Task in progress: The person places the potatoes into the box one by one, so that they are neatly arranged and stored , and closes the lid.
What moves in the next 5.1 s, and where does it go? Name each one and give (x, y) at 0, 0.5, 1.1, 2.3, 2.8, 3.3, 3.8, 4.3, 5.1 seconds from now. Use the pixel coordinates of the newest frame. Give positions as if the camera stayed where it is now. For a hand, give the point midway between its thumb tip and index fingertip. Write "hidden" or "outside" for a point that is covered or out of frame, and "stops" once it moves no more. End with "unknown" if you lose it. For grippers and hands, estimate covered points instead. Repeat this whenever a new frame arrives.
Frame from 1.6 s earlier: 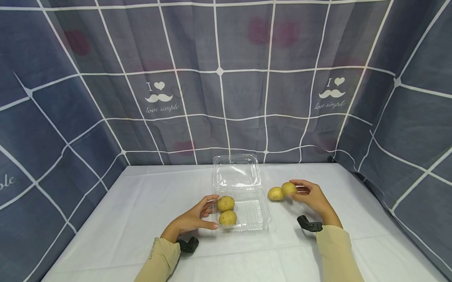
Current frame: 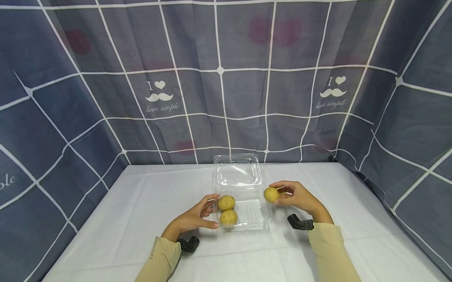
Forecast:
small round yellow potato: (271, 194) (267, 198) (261, 203) (248, 209) (246, 211) (244, 214) stops
right hand: (273, 197) (268, 200) (262, 204) (248, 211) (247, 214) stops

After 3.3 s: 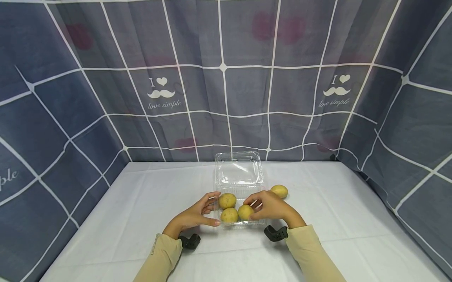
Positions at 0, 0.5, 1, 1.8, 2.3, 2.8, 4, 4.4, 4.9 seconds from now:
right hand: (246, 215) (246, 217) (246, 217) (247, 214) (248, 207) (253, 197) (278, 182) (284, 184) (280, 191)

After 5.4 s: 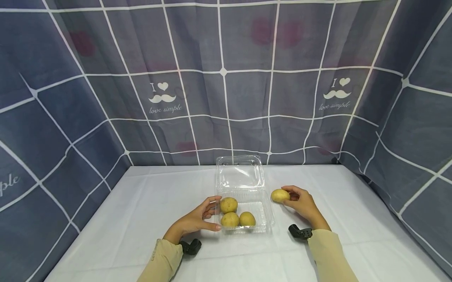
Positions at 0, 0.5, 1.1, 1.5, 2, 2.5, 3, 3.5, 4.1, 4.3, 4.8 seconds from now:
oval yellow potato: (280, 196) (279, 194) (274, 192) (267, 195) (261, 198) (254, 202) (251, 206) stops
right hand: (282, 197) (281, 196) (276, 193) (270, 197) (262, 200) (254, 204) (250, 208) (251, 208) (254, 198) (259, 192) (266, 187)

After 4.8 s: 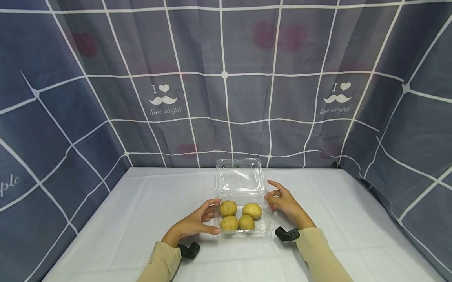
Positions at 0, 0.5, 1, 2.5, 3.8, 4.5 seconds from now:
clear plastic box with hinged lid: (242, 198) (242, 198) (241, 198) (241, 211) stops
right hand: (266, 191) (263, 188) (264, 188) (272, 201) (268, 213) (268, 215)

